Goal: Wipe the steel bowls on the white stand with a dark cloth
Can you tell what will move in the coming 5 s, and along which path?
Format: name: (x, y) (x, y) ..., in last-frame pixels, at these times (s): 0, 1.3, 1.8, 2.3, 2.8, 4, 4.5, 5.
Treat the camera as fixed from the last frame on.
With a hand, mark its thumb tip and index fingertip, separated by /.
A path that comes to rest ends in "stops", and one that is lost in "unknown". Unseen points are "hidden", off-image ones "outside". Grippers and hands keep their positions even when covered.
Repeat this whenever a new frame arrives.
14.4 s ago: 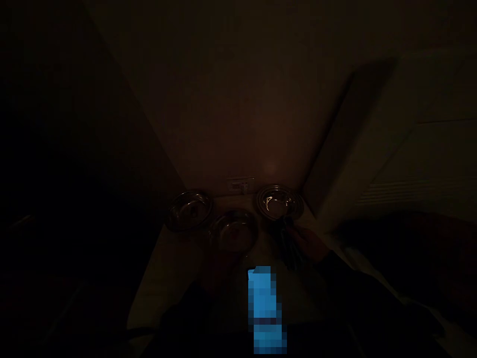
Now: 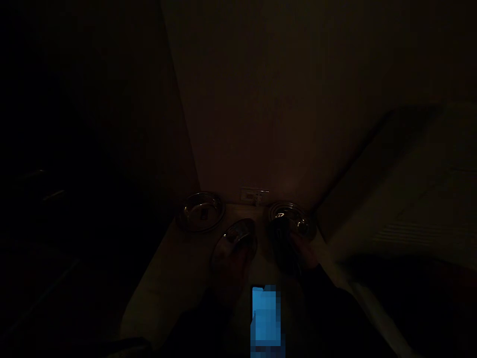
steel bowl: (234, 244) (231, 257) (232, 253) (232, 250) (232, 250) (238, 242) (240, 244) (241, 246)
dark cloth: hidden (254, 242) (231, 251) (234, 255) (240, 252) (221, 252) (232, 270) (233, 260)
left hand: (248, 255)/(251, 247) (226, 235)/(223, 223) unknown

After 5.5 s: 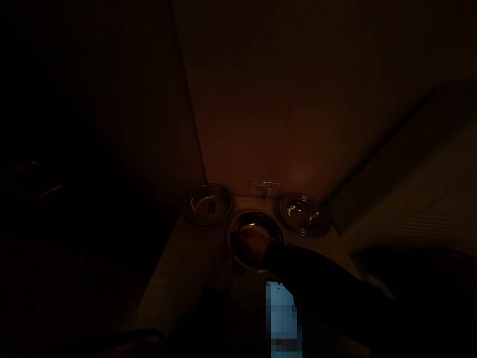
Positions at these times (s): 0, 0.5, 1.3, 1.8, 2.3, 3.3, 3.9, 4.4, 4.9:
dark cloth: (243, 246) (256, 260) (268, 241) (264, 264) (255, 264) (258, 241) (206, 270) (204, 264) (199, 258)
left hand: (234, 244)/(235, 239) (237, 244)/(239, 239) (235, 244)/(237, 239) (234, 247)/(235, 241) (231, 245)/(233, 239) (226, 251)/(216, 240) (193, 281)/(191, 262) (214, 260)/(215, 249) (235, 241)/(235, 242)
right hand: (247, 249)/(238, 242) (245, 254)/(242, 246) (260, 226)/(249, 220) (267, 260)/(263, 260) (253, 253)/(245, 249) (268, 242)/(255, 227) (224, 276)/(211, 262) (282, 250)/(278, 249) unknown

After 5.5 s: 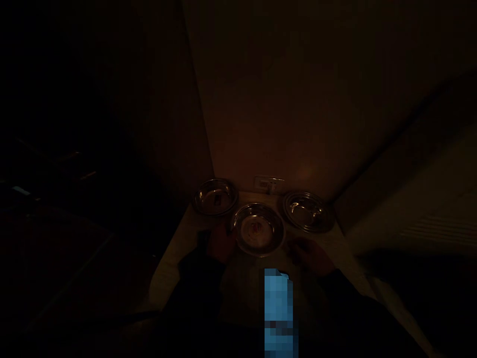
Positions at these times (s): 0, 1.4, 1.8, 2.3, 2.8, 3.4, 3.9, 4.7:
steel bowl: (257, 230) (264, 233) (264, 233) (268, 235) (268, 235) (268, 235) hidden hidden
stack of steel bowls: (307, 212) (307, 212) (307, 212) (307, 212) (308, 208) (297, 198) (264, 226) (262, 232)
left hand: (236, 228)/(234, 220) (245, 214)/(245, 214) (246, 213)/(245, 215) (279, 197)/(275, 200) (292, 193)/(288, 196) (268, 187)/(267, 189) (238, 221)/(239, 216) (237, 231)/(238, 230)
right hand: (288, 241)/(286, 245) (287, 244)/(285, 254) (301, 244)/(298, 253) (335, 216)/(330, 220) (336, 210)/(330, 215) (327, 193)/(320, 194) (289, 213)/(282, 215) (287, 222)/(282, 219)

